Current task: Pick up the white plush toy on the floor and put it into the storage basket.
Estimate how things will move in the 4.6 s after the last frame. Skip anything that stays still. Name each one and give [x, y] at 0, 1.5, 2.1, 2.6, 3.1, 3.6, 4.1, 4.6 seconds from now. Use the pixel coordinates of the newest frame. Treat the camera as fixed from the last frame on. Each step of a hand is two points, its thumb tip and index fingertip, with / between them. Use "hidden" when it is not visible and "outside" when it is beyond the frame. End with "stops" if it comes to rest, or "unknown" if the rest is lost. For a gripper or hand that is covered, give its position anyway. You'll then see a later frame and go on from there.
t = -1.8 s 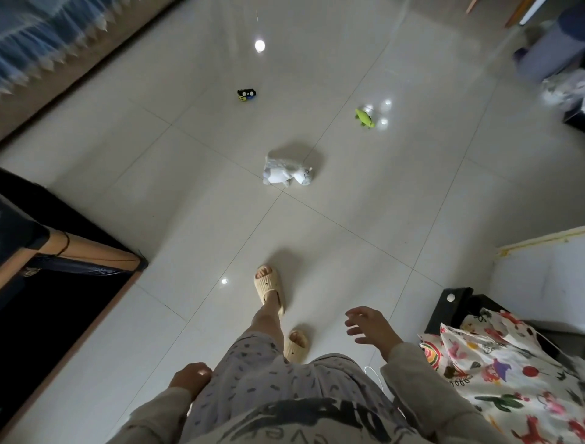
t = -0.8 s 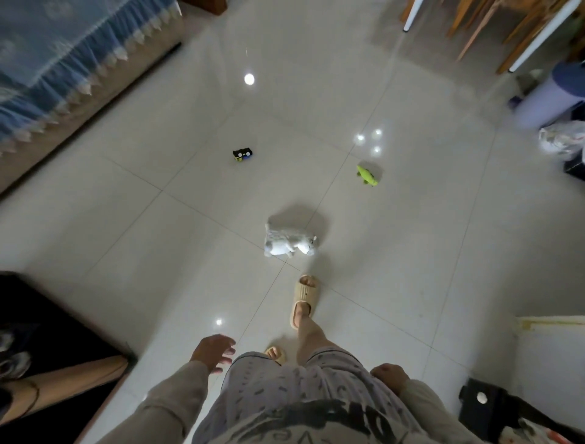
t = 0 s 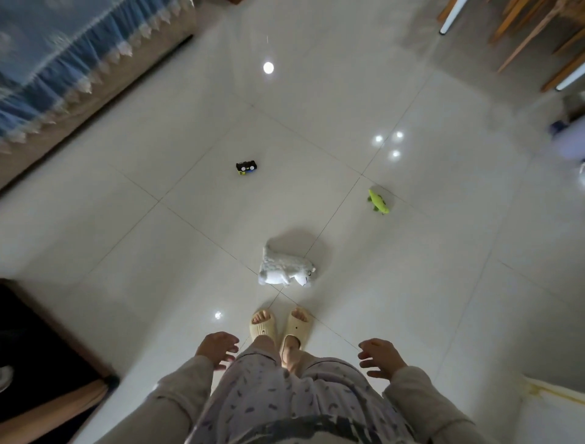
white plush dinosaur: [286, 269] [286, 266] [283, 289] [288, 284] [308, 258] [304, 186] [330, 87] [350, 33]
left hand: [229, 343]/[237, 347] [266, 263]/[265, 268] [251, 274]/[254, 283] [238, 263]/[244, 273] [256, 254]/[260, 266] [255, 189]/[261, 196] [285, 81]/[288, 88] [308, 39]/[311, 53]
right hand: [362, 349]/[359, 352] [313, 269]/[312, 272] [324, 301]/[325, 307] [351, 309]/[348, 312] [367, 264]/[366, 264] [358, 194]/[358, 194] [380, 105]/[376, 108] [397, 37]/[392, 40]

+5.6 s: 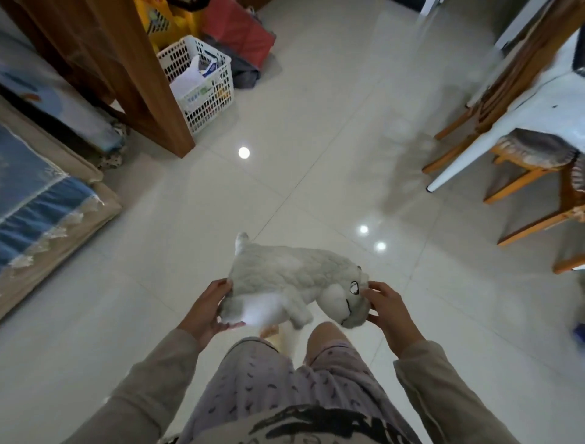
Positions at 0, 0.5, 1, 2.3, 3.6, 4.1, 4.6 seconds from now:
white plush dinosaur: [291, 282] [319, 174] [299, 103] outside [174, 18] [177, 77] [177, 88]
left hand: [230, 282]/[239, 284] [273, 177]/[278, 179] [261, 122]/[264, 129] [219, 1]/[223, 3] [160, 30]/[158, 37] [164, 89]/[164, 95] [170, 82]/[172, 89]
right hand: [360, 291]/[357, 285] [373, 181]/[370, 181] [345, 90]/[342, 88] outside [201, 8]/[199, 8] [199, 68]/[197, 65] [203, 66]/[204, 73]

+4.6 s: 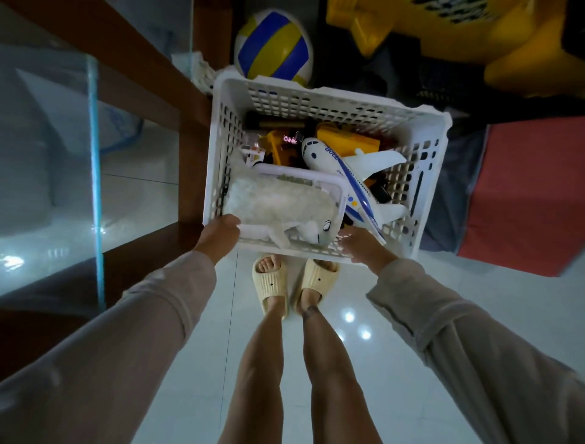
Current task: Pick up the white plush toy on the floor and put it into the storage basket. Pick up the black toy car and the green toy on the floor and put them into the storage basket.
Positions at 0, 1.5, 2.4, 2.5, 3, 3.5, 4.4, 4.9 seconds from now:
left hand: [233, 227]/[235, 221] outside outside outside outside outside outside outside
right hand: [343, 242]/[339, 232] outside outside outside outside outside outside outside

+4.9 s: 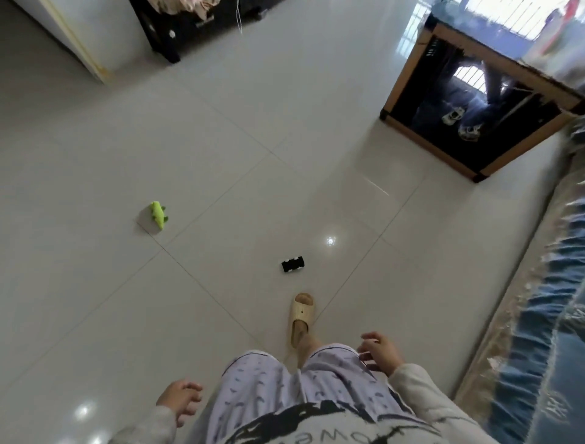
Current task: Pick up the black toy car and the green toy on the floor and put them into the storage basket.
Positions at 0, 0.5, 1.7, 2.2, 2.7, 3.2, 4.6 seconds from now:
black toy car: [292, 265] [292, 265] [291, 265] [294, 267] [339, 267] [340, 259] [189, 122]
left hand: [190, 398]/[200, 397] [255, 298]/[259, 295] [255, 279]/[260, 278] [252, 268]/[256, 267] [239, 273]/[244, 271] [217, 332]/[225, 326] [121, 210]/[124, 208]
right hand: [366, 350]/[360, 343] [367, 288]/[361, 285] [293, 270]/[297, 261] [299, 275]/[301, 269] [342, 275]/[345, 269] [344, 266]/[348, 260] [195, 128]/[200, 125]

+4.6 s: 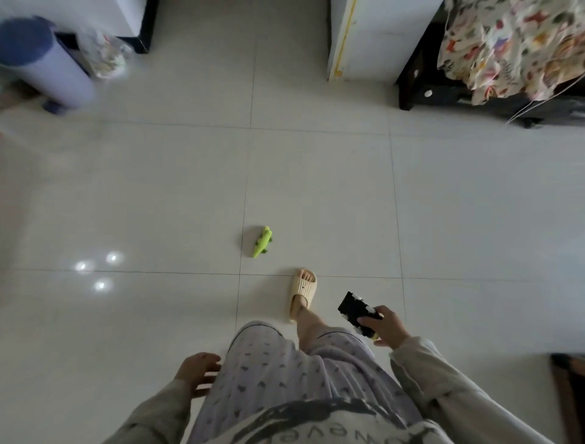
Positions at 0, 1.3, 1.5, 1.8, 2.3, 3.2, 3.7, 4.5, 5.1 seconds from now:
black toy car: [360, 314] [308, 243] [308, 245] [311, 244] [318, 232] [336, 226] [241, 219] [88, 231] outside
green plush toy: [262, 242] [266, 237] [266, 240] [266, 238] [236, 259] [237, 350] [272, 391] [66, 406] [16, 434]
left hand: [217, 363]/[222, 367] [269, 239]/[261, 235] [267, 241]/[258, 237] [270, 239]/[264, 238] [244, 233]/[240, 245] [247, 333]/[235, 340] [259, 379]/[267, 395] [14, 417]/[38, 416] outside/[9, 434]
right hand: [359, 322]/[367, 317] [307, 245]/[311, 243] [308, 248]/[311, 245] [310, 248]/[314, 245] [318, 239]/[323, 232] [342, 231]/[348, 230] [245, 220]/[248, 214] [90, 232]/[100, 223] outside

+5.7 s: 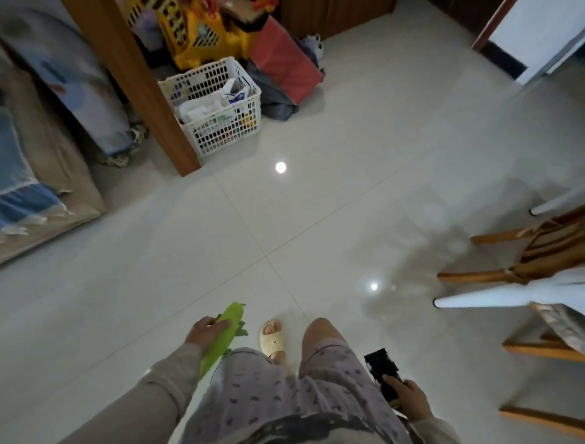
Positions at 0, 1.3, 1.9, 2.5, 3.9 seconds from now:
black toy car: [385, 373] [323, 122] [295, 73] [259, 34] [231, 99]
green plush toy: [222, 336] [216, 150] [202, 89] [197, 61] [213, 106]
left hand: [230, 320]/[223, 325] [216, 138]/[218, 153] [203, 83]/[201, 89] [198, 55]/[195, 65] [220, 100]/[225, 103]
right hand: [383, 381]/[390, 390] [323, 122]/[328, 128] [294, 71]/[301, 79] [260, 36]/[264, 34] [233, 101]/[237, 103]

